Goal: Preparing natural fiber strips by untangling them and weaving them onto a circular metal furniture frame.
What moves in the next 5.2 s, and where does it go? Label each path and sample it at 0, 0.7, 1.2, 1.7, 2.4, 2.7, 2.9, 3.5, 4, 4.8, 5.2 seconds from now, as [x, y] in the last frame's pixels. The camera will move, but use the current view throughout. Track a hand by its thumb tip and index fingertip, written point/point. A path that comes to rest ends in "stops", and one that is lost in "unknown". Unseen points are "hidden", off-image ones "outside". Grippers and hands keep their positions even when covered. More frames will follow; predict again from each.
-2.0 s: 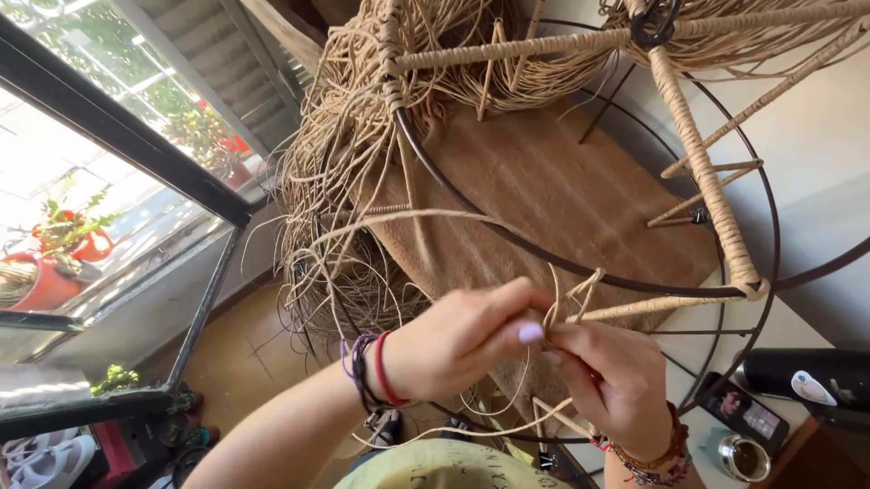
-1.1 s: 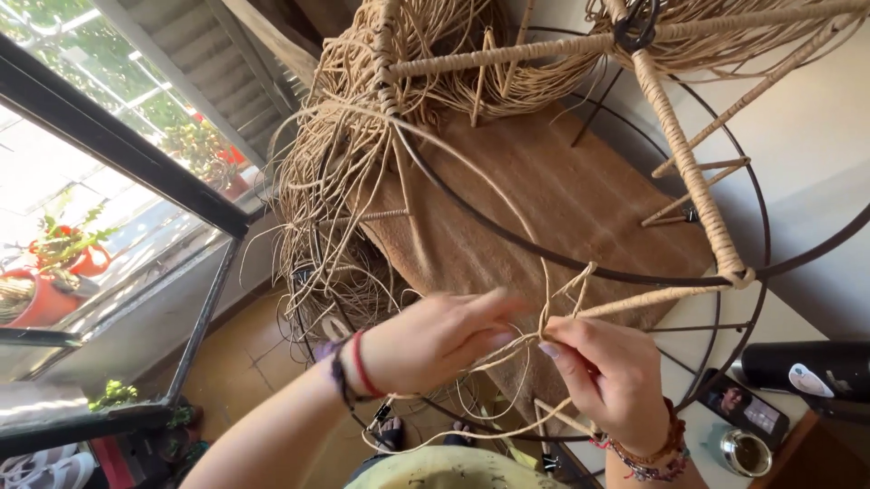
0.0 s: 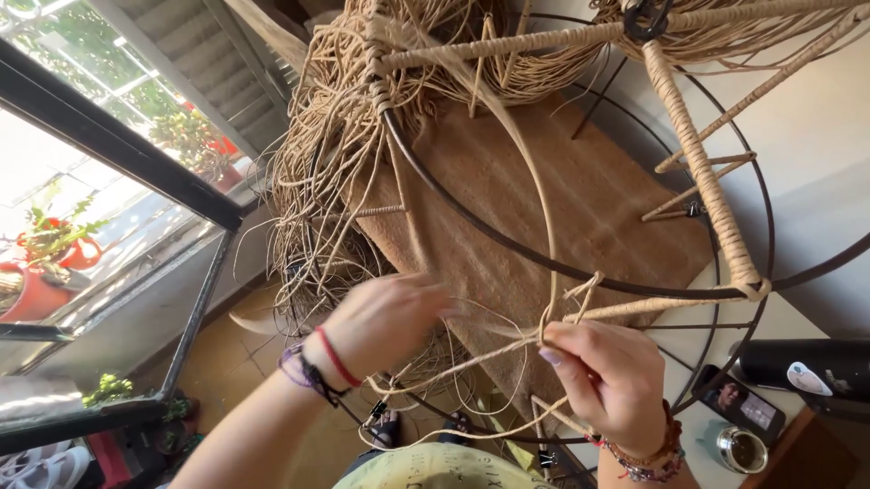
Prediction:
tan fiber strand: [546, 238] [548, 306] [544, 325] [564, 307] [579, 304] [581, 291] [579, 299] [549, 318] [559, 296] [382, 201] [409, 285]
left hand: [422, 313]/[467, 314] [509, 341]/[544, 313] [497, 389]/[523, 358] [460, 276]/[461, 339] [443, 133]/[442, 222] [451, 77]/[445, 163] [450, 88]/[445, 166] [477, 419]/[517, 437] [602, 330]/[622, 281] [376, 230]/[409, 245] [333, 332]/[349, 332]
right hand: [544, 349]/[544, 340] [539, 349]/[539, 347] [531, 367]/[530, 359] [576, 349]/[581, 332] [601, 342]/[590, 326] [599, 345]/[573, 339] [588, 353]/[566, 345] [552, 341]/[515, 331] [525, 359]/[530, 344] [440, 353]/[439, 341] [381, 315]/[373, 333]

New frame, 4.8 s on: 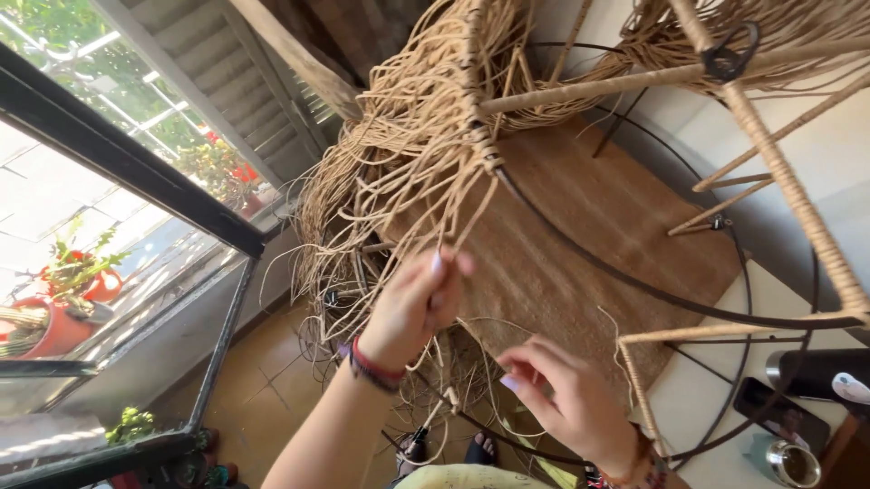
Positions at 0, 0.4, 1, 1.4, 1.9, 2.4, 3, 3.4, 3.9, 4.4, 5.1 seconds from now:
tan fiber strand: [459, 234] [463, 310] [397, 277] hidden hidden hidden hidden hidden hidden hidden hidden
left hand: [443, 259]/[476, 273] [378, 358]/[393, 357] [408, 382]/[414, 371] outside outside outside outside outside outside outside outside
right hand: [506, 378]/[500, 367] [436, 341]/[426, 359] [449, 379]/[463, 331] outside outside outside outside outside outside outside outside

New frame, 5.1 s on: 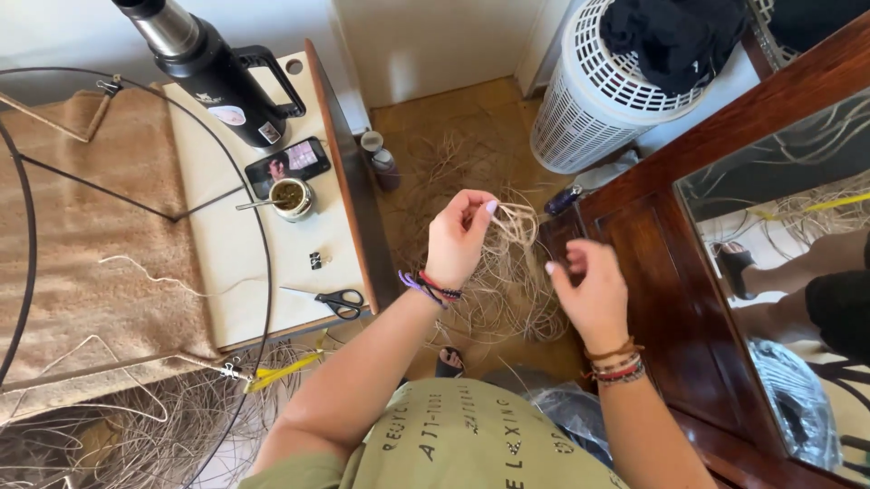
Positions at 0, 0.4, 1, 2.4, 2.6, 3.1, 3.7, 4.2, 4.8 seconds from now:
tan fiber strand: [514, 224] [521, 233] [538, 261] [517, 255] [527, 239] [518, 266] [519, 251] [522, 241] [534, 219]
left hand: [490, 205]/[495, 203] [484, 209]/[493, 211] [443, 251]/[438, 249] [448, 196]/[443, 219] [455, 197]/[458, 211] [504, 246]/[513, 240] [498, 218]/[498, 200] [481, 231]/[498, 238] [501, 250]/[517, 255]
right hand: [552, 266]/[570, 245] [543, 240]/[545, 244] [597, 227]/[584, 213] [586, 258]/[591, 261] [601, 259]/[606, 258] [545, 254]/[534, 250] [544, 245]/[522, 254] [544, 262]/[533, 264] [585, 249]/[566, 266]

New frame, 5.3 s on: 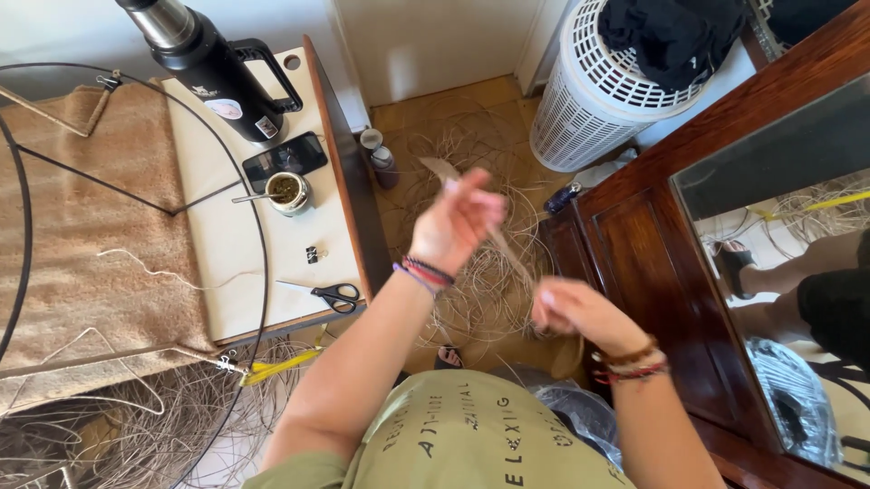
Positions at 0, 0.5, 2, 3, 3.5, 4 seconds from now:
tan fiber strand: [514, 261] [536, 254] [536, 282] [508, 267] [513, 322] [512, 254]
left hand: [460, 181]/[487, 175] [526, 268]/[534, 278] [495, 234]/[519, 212] [455, 197]/[471, 207] [504, 216]/[524, 216] [441, 183]/[456, 177]
right hand: [538, 294]/[541, 322] [544, 275]/[545, 298] [532, 266]/[529, 289] [554, 293]/[547, 306] [566, 257]/[550, 261] [542, 294]/[535, 295]

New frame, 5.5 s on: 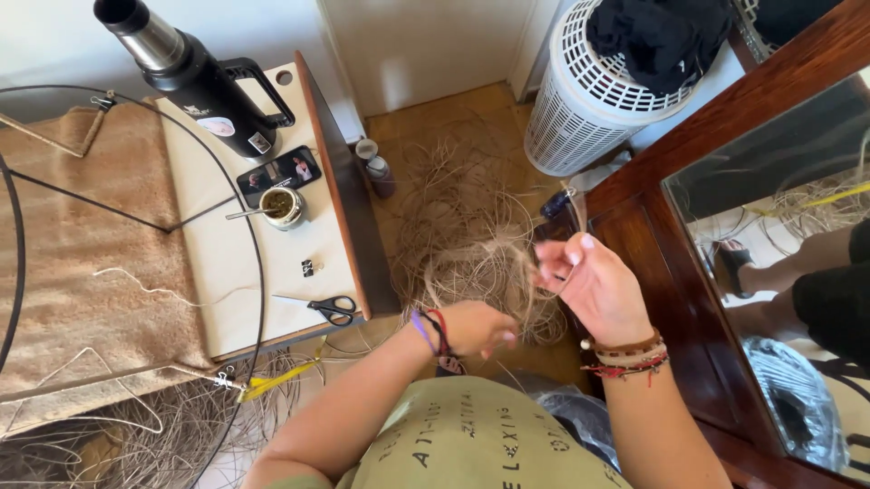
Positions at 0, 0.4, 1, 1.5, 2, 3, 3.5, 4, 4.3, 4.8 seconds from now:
tan fiber strand: [500, 265] [534, 280] [552, 282] [531, 247] [530, 245] [475, 269] [462, 280] [471, 292] [500, 275] [511, 274]
left hand: [517, 337]/[513, 345] [527, 311]/[528, 303] [500, 248]/[499, 249] [497, 236]/[489, 247] [485, 243]/[484, 248] [427, 268]/[434, 289] [411, 279]/[431, 295] [437, 296]/[448, 306] [376, 267]/[391, 275] [393, 255]/[412, 275]
right hand: [584, 240]/[579, 263] [553, 260]/[552, 289] [597, 258]/[591, 262] [599, 231]/[592, 231] [578, 232]/[568, 230] [536, 217]/[510, 207] [517, 226]/[493, 222] [486, 246]/[464, 249] [606, 198]/[594, 208] [607, 214]/[599, 218]

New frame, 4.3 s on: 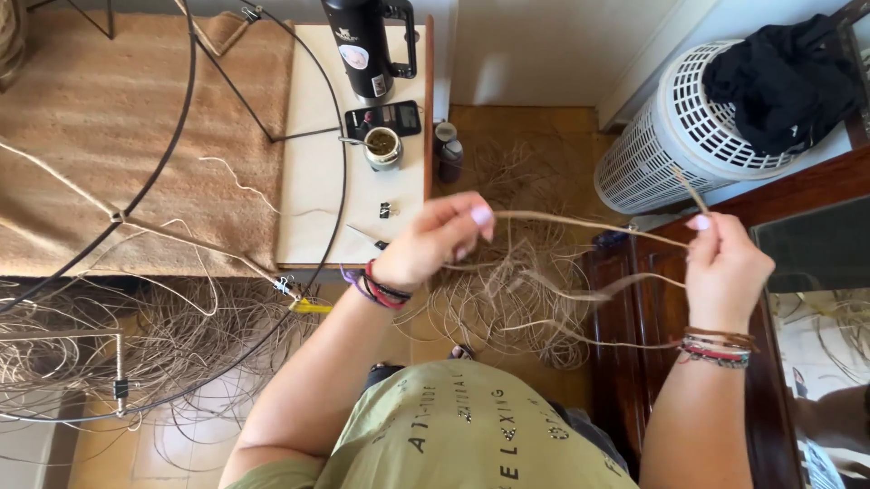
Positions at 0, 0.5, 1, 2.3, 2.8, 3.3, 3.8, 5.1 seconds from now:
tan fiber strand: [585, 258] [595, 261] [597, 249] [598, 261] [578, 261] [500, 266] [414, 306] [304, 364]
left hand: [482, 211]/[492, 224] [500, 206]/[510, 230] [503, 202]/[509, 230] [513, 208]/[517, 234] [469, 209]/[475, 238] [405, 262]/[416, 279] [302, 316]/[312, 315] [286, 343]/[298, 332]
right hand: [704, 219]/[690, 226] [700, 236]/[691, 238] [719, 228]/[701, 233] [704, 238]/[689, 235] [691, 221]/[676, 224] [576, 236]/[564, 236] [471, 272]/[457, 285] [326, 361]/[318, 372]

